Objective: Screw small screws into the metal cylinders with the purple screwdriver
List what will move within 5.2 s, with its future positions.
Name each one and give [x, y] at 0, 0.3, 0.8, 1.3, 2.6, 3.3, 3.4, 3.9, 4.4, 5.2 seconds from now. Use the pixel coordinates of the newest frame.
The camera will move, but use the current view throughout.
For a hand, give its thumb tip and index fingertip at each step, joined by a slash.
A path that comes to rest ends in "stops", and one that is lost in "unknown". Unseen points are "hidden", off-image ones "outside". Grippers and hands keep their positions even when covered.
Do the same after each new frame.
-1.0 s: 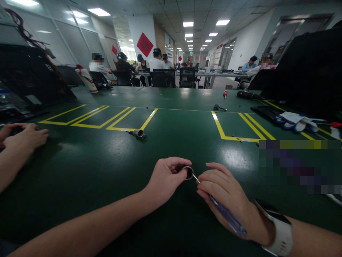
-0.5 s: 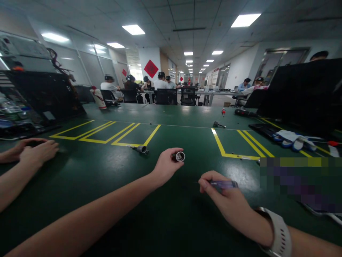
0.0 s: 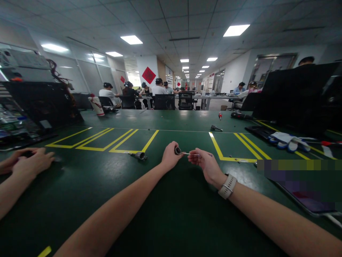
purple screwdriver: [197, 154] [198, 156] [197, 163] [196, 159] [196, 162] [197, 162] [197, 162] [199, 160] [197, 164] [195, 161]
metal cylinder: [177, 151] [178, 152] [180, 156] [179, 156] [182, 160] stops
left hand: [184, 153]/[179, 149] [184, 155]/[180, 155] [183, 157]/[182, 158] [184, 158]/[182, 159] [185, 162]/[185, 163] [185, 163]/[183, 162] [185, 163]/[182, 162] [183, 162]/[182, 159] [182, 161]/[182, 161] [182, 161]/[183, 162]
right hand: [195, 149]/[190, 154] [197, 153]/[195, 154] [189, 162]/[186, 164] [194, 156]/[192, 159] [195, 158]/[194, 160] [198, 158]/[196, 161] [198, 159]/[197, 162] [195, 158]/[194, 161] [188, 163]/[187, 166] [193, 158]/[191, 161]

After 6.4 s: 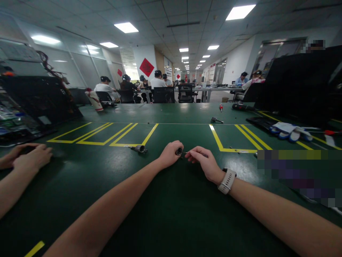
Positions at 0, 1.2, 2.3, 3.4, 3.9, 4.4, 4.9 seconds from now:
right hand: [190, 152]/[189, 155] [194, 149]/[192, 151] [194, 152]/[193, 155] [198, 150]/[197, 154] [199, 149]/[198, 154] [188, 154]/[187, 159] [188, 154]/[186, 160]

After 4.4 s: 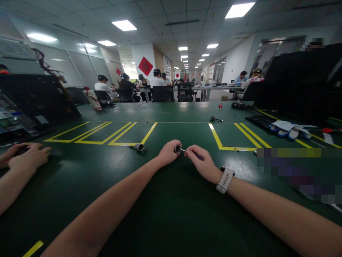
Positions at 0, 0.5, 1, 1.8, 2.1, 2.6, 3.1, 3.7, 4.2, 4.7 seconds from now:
purple screwdriver: [195, 154] [195, 155] [194, 151] [195, 150] [195, 150] [195, 150] [197, 151] [205, 145] stops
metal cylinder: [177, 148] [178, 149] [179, 150] [179, 151] [179, 150] [179, 151] [179, 151] [180, 148] [172, 147] [157, 156]
left hand: [179, 152]/[180, 151] [179, 151]/[180, 151] [179, 152]/[181, 153] [179, 152]/[182, 153] [179, 152]/[181, 153] [179, 151]/[181, 153] [179, 151]/[181, 153] [189, 151]/[184, 150] [194, 153]/[192, 153] [179, 161]/[177, 162]
right hand: [187, 152]/[185, 157] [187, 152]/[185, 158] [191, 147]/[189, 154] [193, 145]/[192, 151] [193, 145]/[192, 151] [193, 144]/[191, 150] [195, 146]/[195, 152] [203, 142]/[203, 144] stops

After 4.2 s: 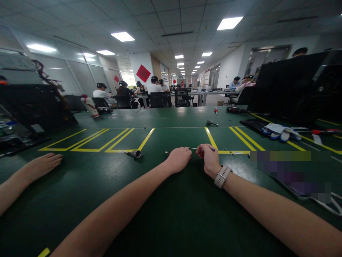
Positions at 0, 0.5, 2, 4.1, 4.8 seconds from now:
purple screwdriver: [203, 148] [201, 150] [232, 140] hidden [214, 151]
metal cylinder: [169, 153] [155, 162] hidden [126, 169] [126, 169]
metal cylinder: [211, 124] [211, 124] [211, 124] [208, 125] [198, 151]
left hand: [191, 157]/[189, 158] [176, 167]/[174, 168] [140, 165]/[140, 166] [190, 192]/[192, 191] [186, 182]/[190, 175]
right hand: [200, 146]/[199, 149] [199, 147]/[198, 149] [224, 138]/[223, 139] [212, 125]/[213, 123] [208, 151]/[210, 150]

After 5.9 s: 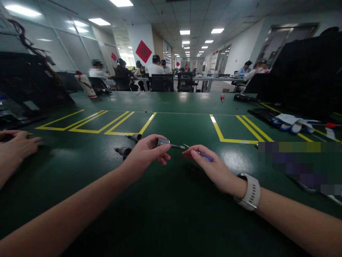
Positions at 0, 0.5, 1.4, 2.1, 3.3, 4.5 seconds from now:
purple screwdriver: [202, 154] [222, 156] [233, 178] [229, 208] [219, 159] [225, 207]
metal cylinder: [165, 144] [174, 153] [184, 170] [185, 175] stops
left hand: [172, 146]/[169, 142] [177, 158]/[180, 148] [187, 175]/[188, 161] [189, 175]/[191, 166] [187, 172]/[190, 165] [190, 175]/[191, 165]
right hand: [193, 152]/[187, 154] [208, 150]/[207, 164] [213, 169]/[206, 182] [203, 196]/[199, 204] [207, 155]/[207, 163] [203, 197]/[196, 199]

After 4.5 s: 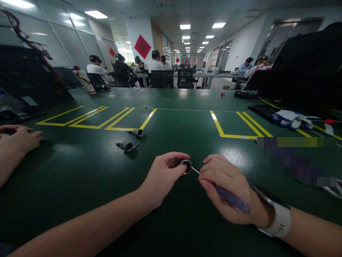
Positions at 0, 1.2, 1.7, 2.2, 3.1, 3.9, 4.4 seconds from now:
purple screwdriver: [226, 194] [225, 153] [214, 155] [232, 166] [223, 187] [219, 196] [229, 182]
metal cylinder: [185, 167] [180, 160] [181, 156] [182, 157] [185, 165] [184, 165] [182, 152]
left hand: [191, 166]/[192, 157] [185, 161]/[185, 152] [184, 160]/[181, 150] [183, 157]/[181, 151] [186, 164]/[188, 158] [187, 163]/[189, 158] [189, 159]/[186, 146]
right hand: [204, 186]/[198, 187] [211, 151]/[207, 159] [202, 150]/[202, 160] [214, 161]/[208, 168] [201, 181]/[196, 180] [201, 187]/[195, 187] [207, 175]/[201, 176]

